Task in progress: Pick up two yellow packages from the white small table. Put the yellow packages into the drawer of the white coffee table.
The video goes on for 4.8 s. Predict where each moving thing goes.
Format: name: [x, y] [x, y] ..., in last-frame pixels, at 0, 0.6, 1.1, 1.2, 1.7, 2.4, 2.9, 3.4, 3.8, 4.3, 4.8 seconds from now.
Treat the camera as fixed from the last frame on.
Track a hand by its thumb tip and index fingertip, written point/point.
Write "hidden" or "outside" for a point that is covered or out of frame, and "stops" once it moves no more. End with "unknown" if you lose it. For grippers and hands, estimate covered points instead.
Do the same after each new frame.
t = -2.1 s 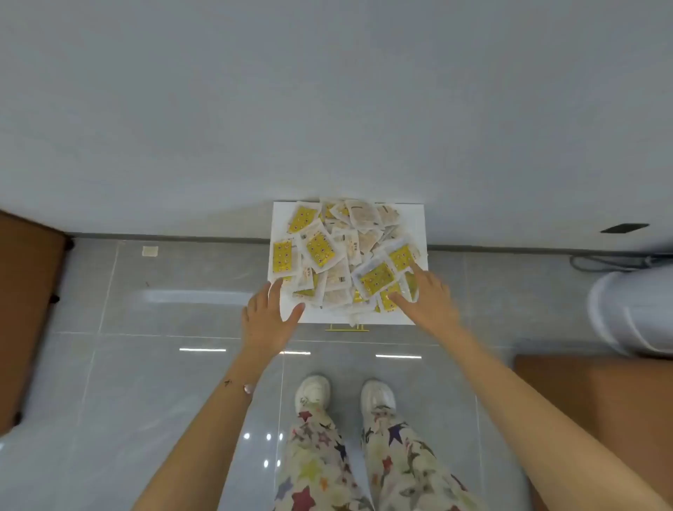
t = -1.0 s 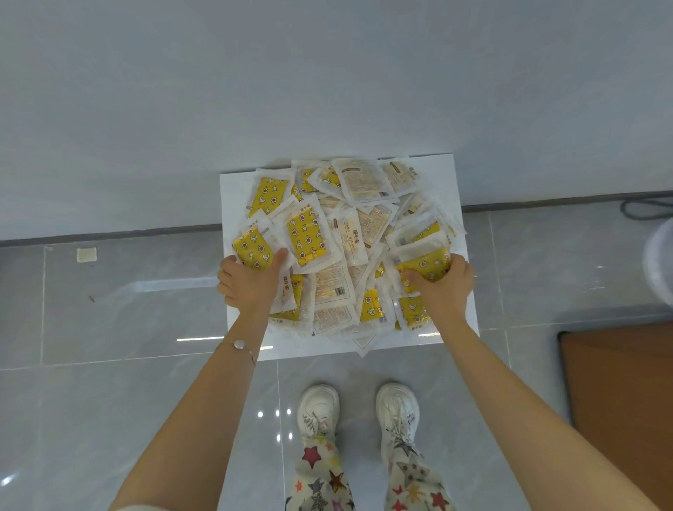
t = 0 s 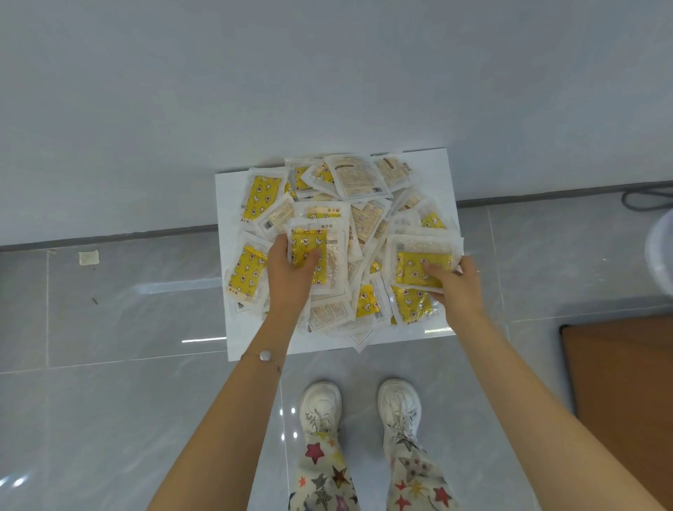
bunch of yellow and white packets: [309, 254] [279, 301] outside hidden hidden hidden hidden outside outside outside outside
bunch of yellow and white packets: [423, 269] [412, 290] hidden hidden hidden hidden hidden outside outside stops
left hand: [319, 250]/[308, 246] [283, 296]/[273, 276] unknown
right hand: [424, 264]/[439, 254] [414, 285]/[445, 242] unknown

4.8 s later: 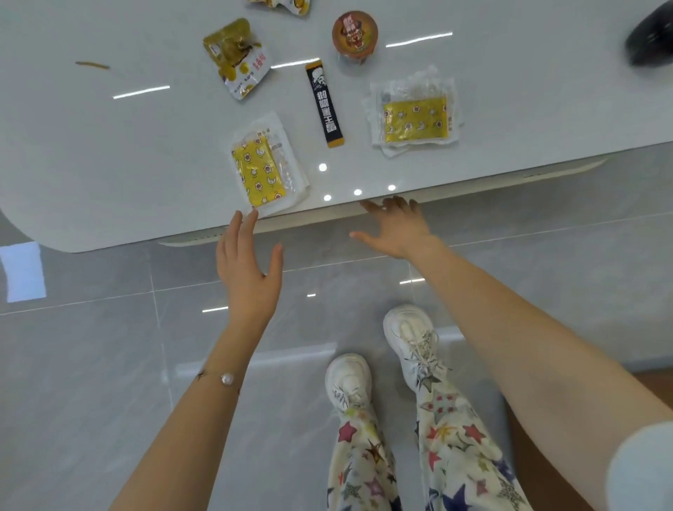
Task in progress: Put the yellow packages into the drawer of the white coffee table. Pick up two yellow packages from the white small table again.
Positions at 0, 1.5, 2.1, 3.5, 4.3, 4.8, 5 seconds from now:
bunch of yellow and white packets: [260, 171] [260, 171] [260, 164] [299, 260] [287, 267] [287, 267] hidden
bunch of yellow and white packets: [415, 118] [415, 118] [413, 119] [359, 256] hidden hidden hidden
white coffee table drawer: [384, 203] [388, 261] [388, 261] [388, 261] [388, 261] [388, 261] hidden
left hand: [277, 243]/[254, 212] [269, 227]/[240, 204] [279, 172]/[230, 157] [281, 273]/[267, 260] unknown
right hand: [353, 233]/[365, 198] [402, 227]/[411, 208] [408, 125]/[448, 73] [387, 256]/[390, 234] unknown

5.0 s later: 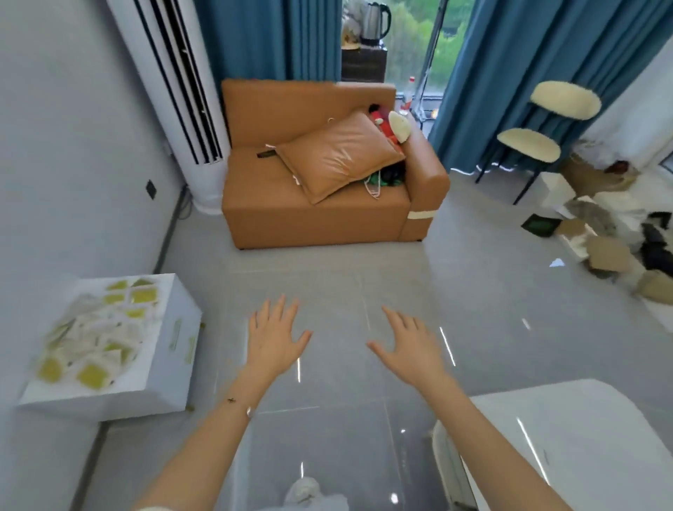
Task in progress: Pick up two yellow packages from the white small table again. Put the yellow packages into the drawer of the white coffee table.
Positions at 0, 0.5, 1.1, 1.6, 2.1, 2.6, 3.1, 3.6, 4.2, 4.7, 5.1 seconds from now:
bunch of yellow and white packets: [93, 375] [93, 375] [93, 375] [93, 375] [93, 375] [89, 375] [94, 371] [86, 365] [42, 340] [91, 388] [228, 474]
bunch of yellow and white packets: [144, 295] [144, 295] [144, 295] [144, 295] [144, 295] [139, 296] [138, 300] [125, 295] [75, 280] [52, 330] [126, 446]
left hand: [311, 327]/[294, 299] [185, 265]/[165, 254] [109, 264]/[70, 272] [59, 296]/[19, 315] [78, 338]/[54, 361] [92, 371]/[93, 394] [100, 362]/[98, 391] [95, 364]/[89, 373] [52, 337]/[42, 355] [100, 382]/[103, 403] [233, 462]/[257, 483]
right hand: [367, 337]/[386, 303] [251, 242]/[258, 216] [166, 208]/[157, 189] [116, 216]/[107, 200] [122, 276]/[119, 264] [134, 297]/[126, 285] [128, 297]/[125, 290] [114, 292]/[119, 290] [57, 273]/[55, 272] [15, 334]/outside [88, 469]/[51, 503]

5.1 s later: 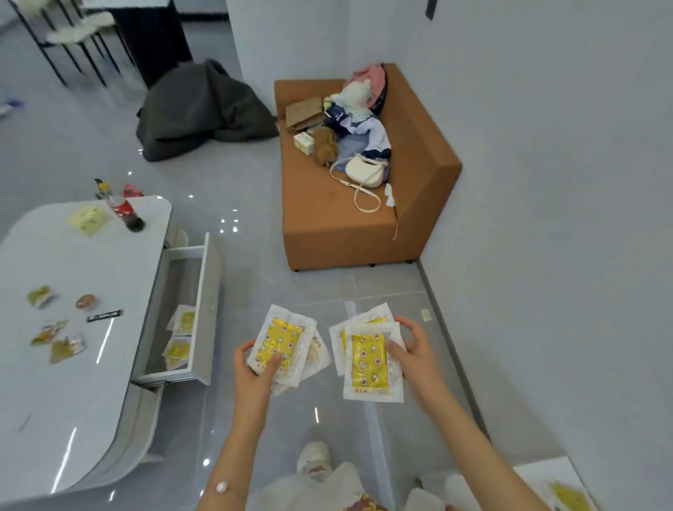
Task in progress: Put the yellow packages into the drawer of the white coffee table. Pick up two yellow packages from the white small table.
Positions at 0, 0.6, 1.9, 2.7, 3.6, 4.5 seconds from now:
bunch of yellow and white packets: [281, 343] [183, 269] [124, 260] [170, 324] [114, 255] hidden
bunch of yellow and white packets: [369, 361] [280, 251] [162, 204] [183, 289] [127, 230] hidden
left hand: [280, 353]/[260, 341] [186, 276]/[164, 276] [134, 269]/[121, 284] [177, 328]/[175, 341] [83, 282]/[55, 304] [218, 428]/[226, 491]
right hand: [385, 343]/[392, 321] [290, 234]/[294, 221] [162, 196]/[158, 194] [184, 283]/[181, 280] [83, 245]/[52, 244] [139, 418]/[75, 475]

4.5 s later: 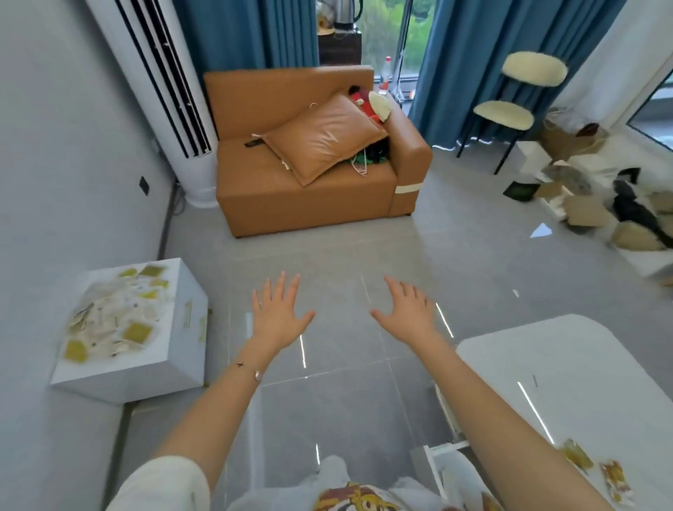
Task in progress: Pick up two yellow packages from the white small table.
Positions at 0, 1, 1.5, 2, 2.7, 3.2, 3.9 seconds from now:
bunch of yellow and white packets: [137, 333] [137, 333] [137, 333] [137, 333] [134, 333] [125, 331] [123, 315]
bunch of yellow and white packets: [151, 271] [151, 271] [151, 271] [151, 271] [148, 271] [150, 273] [129, 278]
left hand: [313, 307]/[295, 273] [185, 257]/[149, 254] [119, 261]/[81, 266] [98, 278]/[67, 294] [143, 324]/[126, 348] [132, 329]/[130, 333] [128, 315]/[123, 319]
right hand: [372, 308]/[390, 275] [238, 211]/[231, 191] [155, 211]/[139, 193] [122, 219]/[108, 209] [152, 274]/[138, 266] [153, 274]/[141, 268] [125, 274]/[124, 272]

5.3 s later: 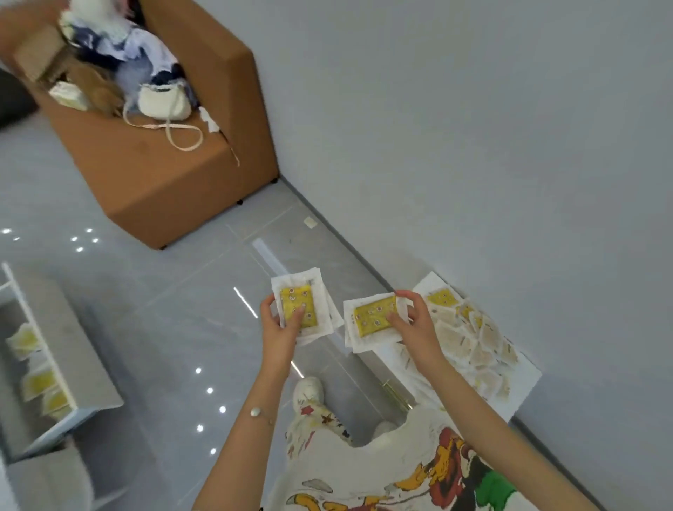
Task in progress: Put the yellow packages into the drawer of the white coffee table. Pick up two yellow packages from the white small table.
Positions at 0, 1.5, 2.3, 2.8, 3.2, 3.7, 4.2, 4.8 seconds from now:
bunch of yellow and white packets: [299, 306] outside outside [27, 383] [30, 386] [33, 385] [33, 385] hidden
bunch of yellow and white packets: [375, 316] outside outside [3, 337] [18, 342] [13, 341] [13, 341] hidden
left hand: [303, 306]/[281, 292] outside outside [26, 381]/[32, 397] [38, 387]/[37, 405] outside outside outside
right hand: [389, 314]/[393, 294] outside outside [1, 329]/outside [18, 334]/[2, 336] outside outside outside

